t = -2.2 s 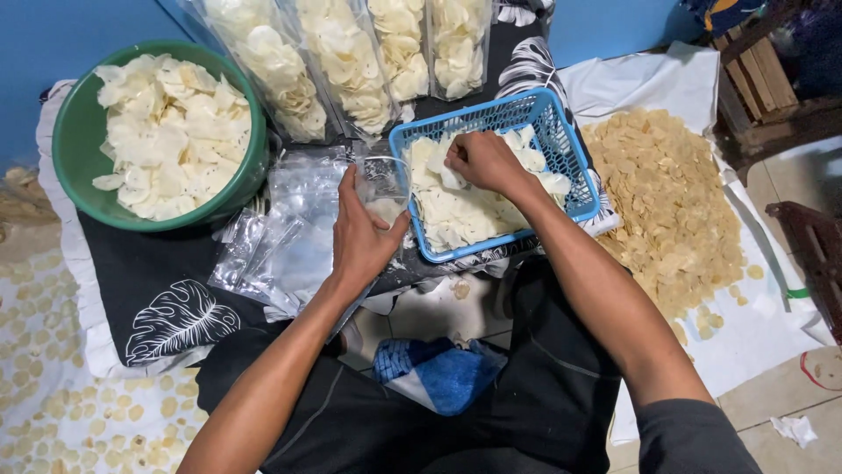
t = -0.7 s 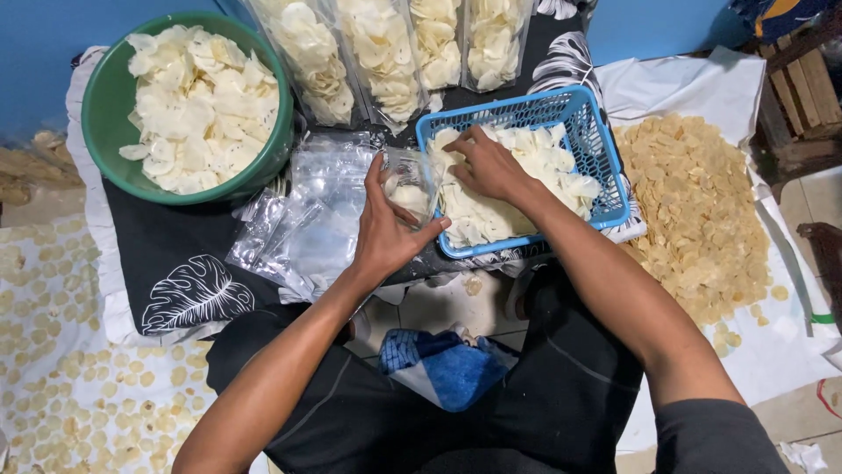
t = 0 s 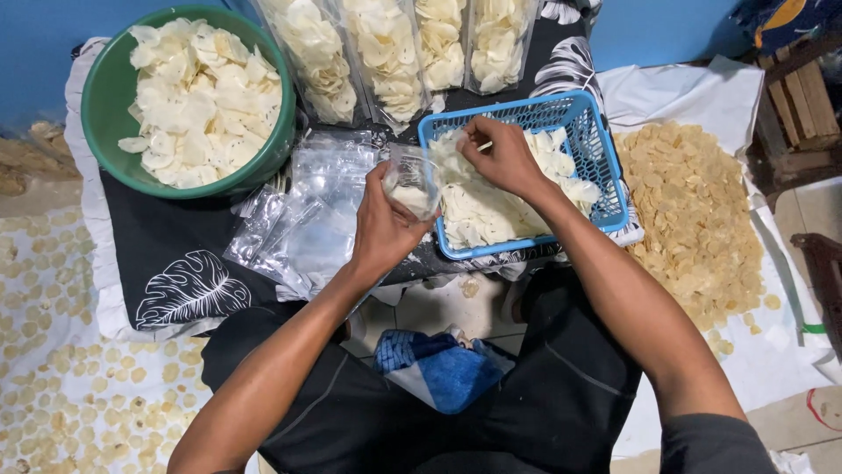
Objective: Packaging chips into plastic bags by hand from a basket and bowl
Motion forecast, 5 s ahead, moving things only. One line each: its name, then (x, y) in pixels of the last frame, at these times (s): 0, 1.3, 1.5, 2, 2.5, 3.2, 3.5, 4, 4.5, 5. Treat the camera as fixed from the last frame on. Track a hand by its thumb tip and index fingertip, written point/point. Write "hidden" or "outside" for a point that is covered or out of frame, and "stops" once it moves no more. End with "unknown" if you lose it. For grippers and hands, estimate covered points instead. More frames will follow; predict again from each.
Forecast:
thin pale chip: hidden hidden hidden hidden hidden hidden hidden (454, 154) (437, 153) (433, 166)
left hand: (436, 217)/(392, 162) (431, 209)/(381, 161) (417, 212)/(390, 164) (421, 217)/(400, 165) (421, 218)/(401, 163) (436, 216)/(397, 156) (428, 218)/(396, 159) (428, 220)/(401, 159) (433, 213)/(402, 154) (442, 218)/(391, 149)
right hand: (463, 143)/(466, 138) (476, 145)/(481, 143) (469, 191)/(475, 160) (460, 169)/(470, 139) (467, 147)/(468, 152) (488, 121)/(483, 116) (486, 130)/(486, 130) (469, 165)/(464, 154) (449, 148)/(443, 137) (444, 159)/(443, 165)

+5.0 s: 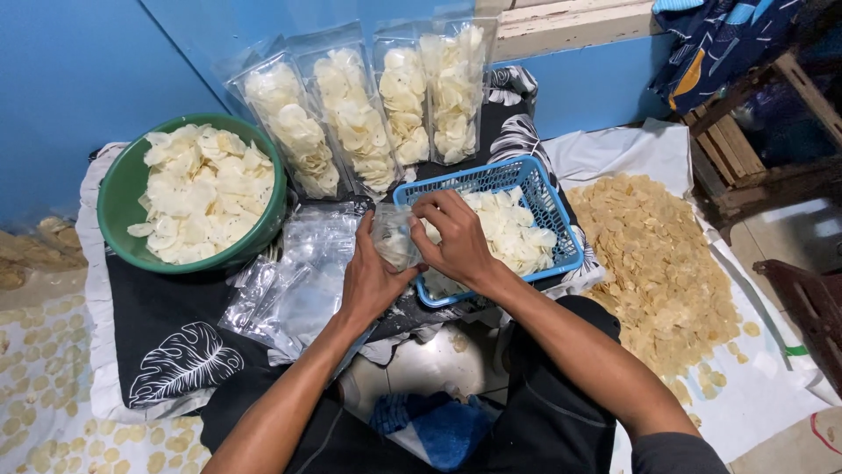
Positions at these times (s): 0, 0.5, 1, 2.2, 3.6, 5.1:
clear plastic bag partly filled with chips: (395, 237) (384, 236) (383, 240) (377, 239) (376, 246) (379, 226)
left hand: (419, 267)/(370, 212) (401, 264)/(361, 219) (398, 264)/(366, 228) (399, 266)/(364, 239) (414, 287)/(353, 206) (387, 255)/(354, 198)
right hand: (413, 214)/(413, 219) (447, 182)/(434, 184) (455, 202)/(453, 200) (437, 227)/(437, 222) (383, 232)/(382, 235) (437, 210)/(431, 197)

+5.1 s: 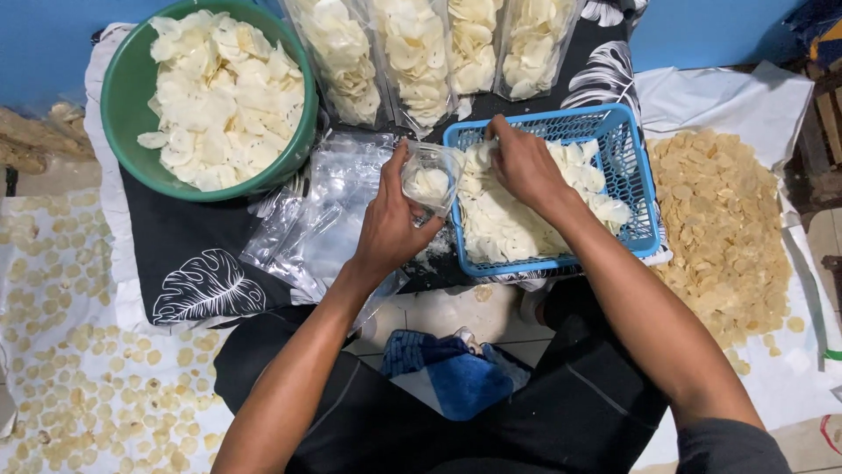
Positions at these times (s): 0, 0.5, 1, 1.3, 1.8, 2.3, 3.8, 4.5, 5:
clear plastic bag partly filled with chips: (430, 179) (435, 179) (436, 183) (434, 180) (435, 180) (438, 181) (426, 215) (417, 239) (418, 231)
left hand: (435, 214)/(405, 141) (443, 215)/(407, 144) (447, 219)/(413, 147) (459, 224)/(405, 144) (457, 219)/(415, 152) (456, 219)/(417, 151) (442, 249)/(407, 184) (439, 262)/(391, 210) (443, 254)/(395, 204)
right hand: (494, 156)/(490, 140) (472, 161)/(471, 155) (464, 170)/(456, 166) (486, 145)/(484, 143) (493, 204)/(490, 181) (489, 200)/(480, 179) (456, 185)/(451, 168) (481, 187)/(478, 176) (495, 159)/(495, 155)

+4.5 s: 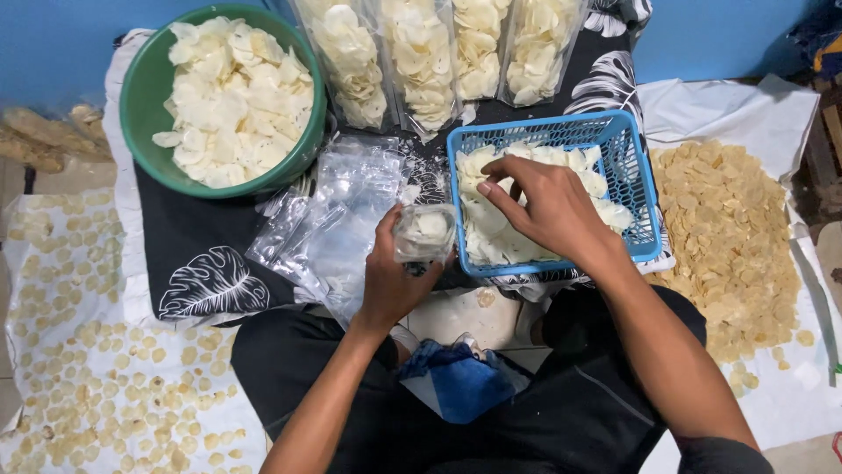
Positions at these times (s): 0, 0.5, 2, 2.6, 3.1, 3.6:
clear plastic bag partly filled with chips: (425, 234) (426, 227) (429, 230) (440, 226) (433, 222) (434, 230)
left hand: (445, 258)/(401, 205) (450, 251)/(406, 200) (448, 258)/(401, 202) (463, 258)/(415, 199) stops
right hand: (490, 186)/(488, 175) (505, 162)/(505, 159) (620, 239)/(662, 228) (631, 234)/(657, 233) (618, 237)/(643, 231) (618, 243)/(629, 230)

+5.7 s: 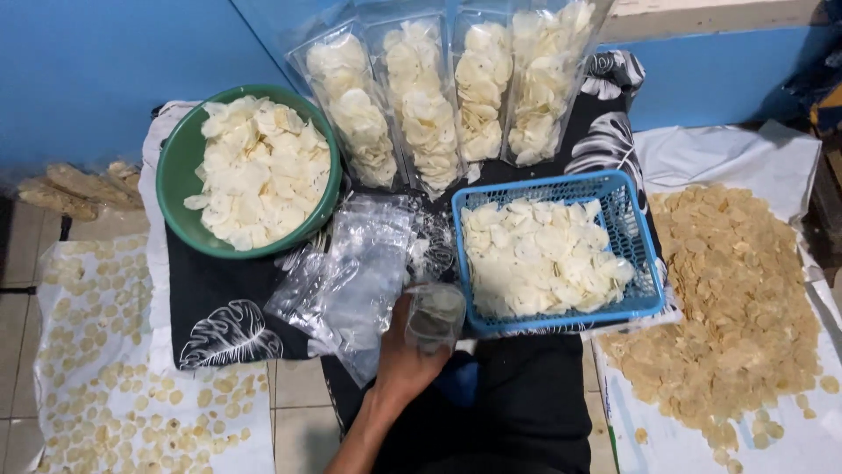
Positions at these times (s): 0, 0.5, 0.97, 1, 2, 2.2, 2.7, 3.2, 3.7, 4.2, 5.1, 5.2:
clear plastic bag partly filled with chips: (434, 316) (427, 286) (431, 289) (431, 284) (416, 274) (419, 276) (420, 273) (421, 274) (428, 289) (431, 280) (439, 282) (442, 284)
thin pale chip: hidden hidden hidden hidden hidden hidden hidden hidden hidden hidden (465, 279) (443, 279)
left hand: (451, 335)/(417, 277) (442, 306)/(407, 256) (442, 311)/(408, 261) (443, 310)/(408, 259) (443, 290)/(389, 251) (446, 292)/(392, 252) (448, 292)/(394, 249) (449, 295)/(392, 252) (446, 300)/(401, 256) (451, 303)/(405, 252) (462, 301)/(421, 261) (463, 303)/(423, 263)

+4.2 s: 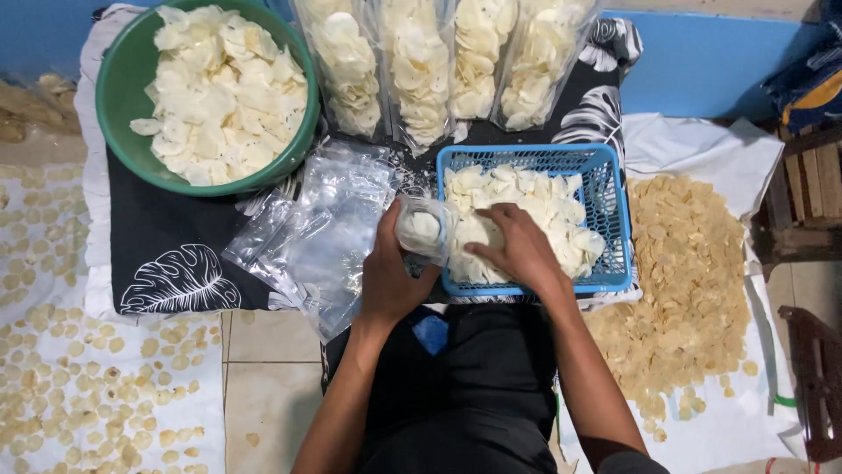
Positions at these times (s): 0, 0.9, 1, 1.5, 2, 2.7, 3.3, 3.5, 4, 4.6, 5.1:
clear plastic bag partly filled with chips: (425, 228) (432, 231) (435, 233) (435, 235) (431, 232) (431, 230) (431, 219) (428, 228) (425, 213) (432, 214) (435, 211)
thin pale chip: hidden (469, 228) (444, 226) hidden hidden hidden hidden hidden hidden hidden hidden
thin pale chip: hidden hidden hidden hidden (523, 216) (500, 215) hidden hidden hidden hidden hidden
thin pale chip: hidden hidden hidden hidden hidden hidden (494, 226) (509, 228) (507, 220) (431, 196) hidden
left hand: (443, 254)/(400, 194) (455, 254)/(416, 207) (456, 256)/(417, 209) (456, 260)/(413, 211) (449, 253)/(410, 207) (451, 252)/(403, 204) (462, 254)/(402, 201) (450, 245)/(398, 198) (450, 238)/(400, 199) (450, 239)/(410, 201) (450, 238)/(411, 199)
right hand: (479, 246)/(481, 214) (477, 221)/(482, 209) (456, 221)/(455, 206) (517, 207)/(525, 190) (517, 218)/(518, 204) (508, 216)/(501, 203) (499, 235)/(501, 212) (500, 237)/(506, 224) (517, 222)/(518, 216) (454, 200)/(441, 193) (445, 203)/(448, 193)

